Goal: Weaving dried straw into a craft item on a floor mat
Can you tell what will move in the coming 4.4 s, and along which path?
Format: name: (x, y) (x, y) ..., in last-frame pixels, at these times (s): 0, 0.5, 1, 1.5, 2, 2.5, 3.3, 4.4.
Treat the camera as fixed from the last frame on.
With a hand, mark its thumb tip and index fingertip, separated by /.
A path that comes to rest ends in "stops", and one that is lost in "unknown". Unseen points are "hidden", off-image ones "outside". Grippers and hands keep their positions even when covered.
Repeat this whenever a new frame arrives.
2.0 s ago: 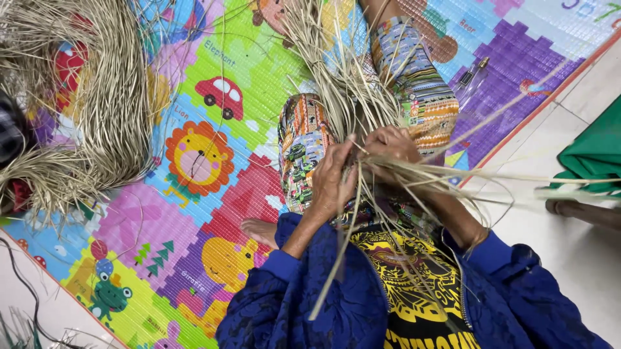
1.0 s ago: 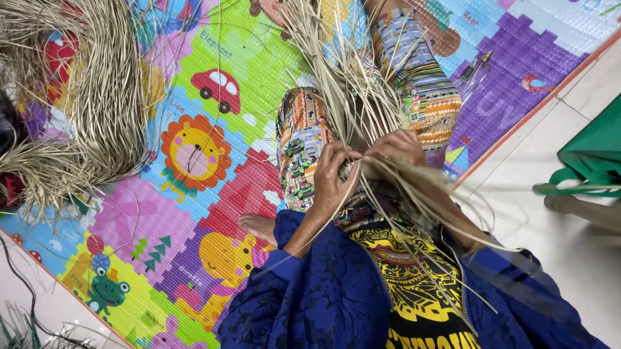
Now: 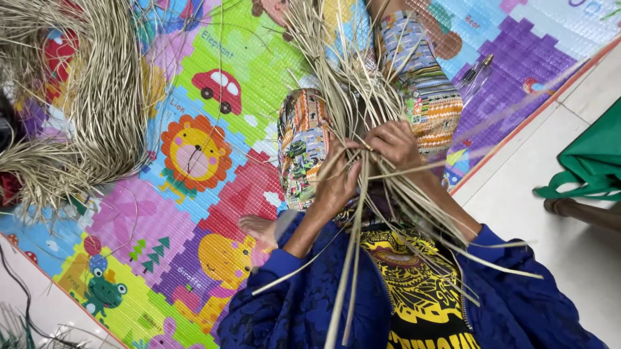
partly woven straw craft with loose strands: (369, 145) (373, 149) (375, 147) (378, 148) (375, 148) (376, 144) (378, 147) (387, 151)
left hand: (359, 158)/(358, 150) (361, 161)/(360, 159) (361, 161)/(361, 161) (358, 161)/(363, 158) (362, 159)/(362, 149) (366, 159)/(364, 157) (369, 158)/(370, 151) (371, 156)/(359, 113)
right hand: (359, 152)/(367, 143) (369, 164)/(373, 152) (370, 163)/(373, 156) (371, 174)/(370, 169) (372, 163)/(369, 146) (374, 176)/(375, 168) (375, 160)/(380, 159) (418, 140)/(420, 112)

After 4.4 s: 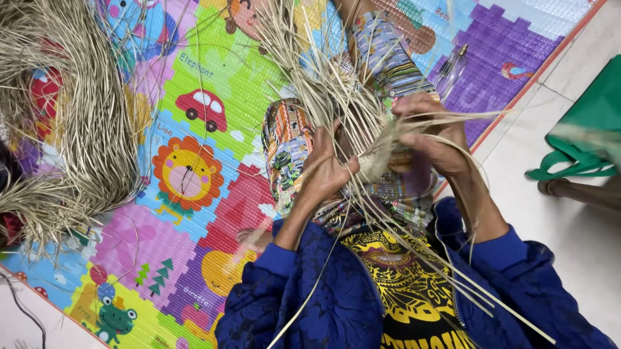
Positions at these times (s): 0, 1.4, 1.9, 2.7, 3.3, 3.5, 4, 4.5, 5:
left hand: (354, 157)/(338, 115) (350, 154)/(350, 152) (353, 155)/(350, 154) (359, 157)/(355, 147) stops
right hand: (395, 138)/(395, 109) (380, 146)/(347, 148) (367, 166)/(359, 158) (367, 158)/(374, 141) (363, 138)/(363, 138) (379, 155)/(373, 135) (379, 157)/(377, 145) (373, 157)/(372, 145) (369, 156)/(368, 148)

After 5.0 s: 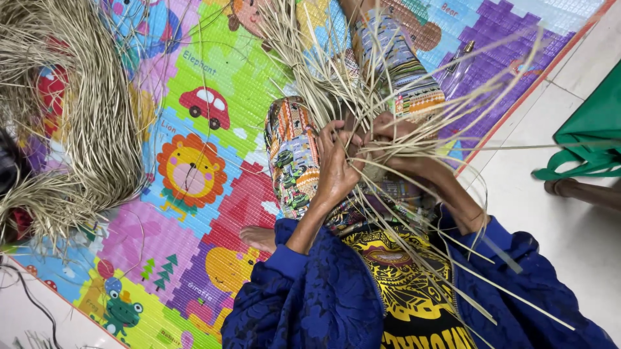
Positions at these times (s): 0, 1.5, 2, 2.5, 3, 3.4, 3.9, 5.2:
left hand: (365, 153)/(358, 144) (364, 152)/(360, 142) (366, 149)/(361, 138) (363, 156)/(340, 106) (367, 153)/(367, 135) (370, 154)/(372, 137) (371, 152)/(365, 146) (371, 151)/(364, 145)
right hand: (372, 153)/(371, 146) (373, 147)/(376, 140) (384, 155)/(380, 143) (399, 149)/(400, 124) (381, 158)/(375, 133) (406, 147)/(393, 139) (402, 139)/(378, 138) (386, 138)/(384, 134)

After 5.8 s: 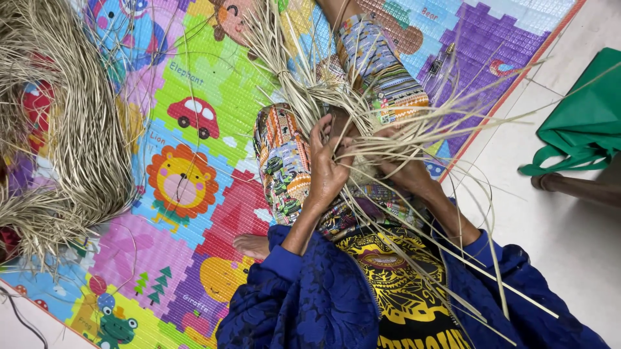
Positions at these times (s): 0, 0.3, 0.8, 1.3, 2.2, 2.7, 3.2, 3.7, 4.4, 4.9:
left hand: (356, 147)/(353, 146) (353, 149)/(353, 144) (359, 154)/(356, 150) (361, 152)/(354, 141) (366, 155)/(358, 145) (359, 158)/(358, 143) (361, 158)/(357, 142) (363, 154)/(356, 146) (363, 149)/(356, 144) (359, 153)/(348, 128)
right hand: (370, 158)/(374, 147) (366, 156)/(370, 152) (372, 157)/(374, 145) (375, 165)/(376, 154) (369, 154)/(368, 139) (363, 155)/(365, 143) (362, 147)/(364, 148) (374, 129)/(382, 103) (375, 161)/(371, 157) (367, 134)/(365, 135)

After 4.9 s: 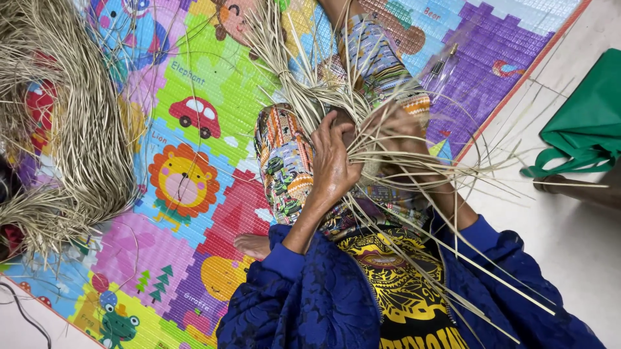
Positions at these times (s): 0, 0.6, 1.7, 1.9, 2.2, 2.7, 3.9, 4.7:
partly woven straw craft with loose strands: (367, 147) (367, 148) (366, 148) (366, 147) (365, 148) (366, 152) (359, 163) (367, 148)
left hand: (362, 153)/(351, 128) (363, 155)/(362, 139) (362, 149)/(357, 144) (363, 151)/(358, 146) (356, 150)/(357, 146) (363, 149)/(355, 140) (323, 54)/(321, 57) (393, 170)/(386, 147)
right hand: (370, 134)/(368, 135) (378, 151)/(375, 142) (379, 150)/(371, 131) (368, 154)/(369, 130) (376, 149)/(377, 134) (363, 141)/(368, 139) (417, 233)/(413, 235) (389, 202)/(386, 209)

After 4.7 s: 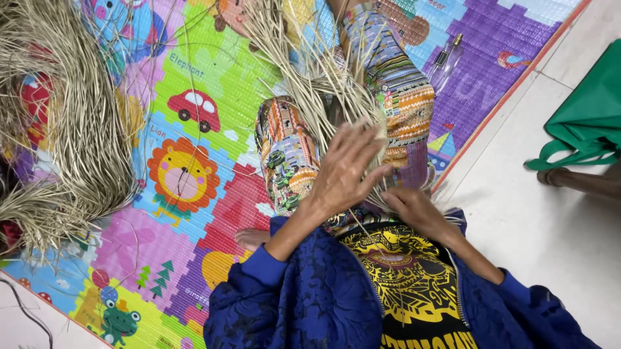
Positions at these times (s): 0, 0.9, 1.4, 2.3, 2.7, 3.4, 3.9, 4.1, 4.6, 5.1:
partly woven straw craft with loose strands: (365, 143) (364, 147) (364, 146) (371, 138) (365, 143) (349, 155) (347, 155) (348, 152) (353, 154) (356, 145)
left hand: (391, 166)/(384, 142) (377, 190)/(372, 184) (375, 168)/(373, 159) (352, 135)/(356, 133) (347, 154)/(341, 157) (321, 165)/(324, 163) (323, 172)/(325, 164) stops
right hand: (387, 198)/(384, 205) (372, 131)/(372, 133) (370, 143)/(374, 137) (388, 120)/(386, 106) (380, 147)/(371, 138) (370, 151)/(365, 147) (362, 157)/(353, 153) (340, 163)/(336, 158) (344, 193)/(346, 195) (327, 165)/(333, 163)

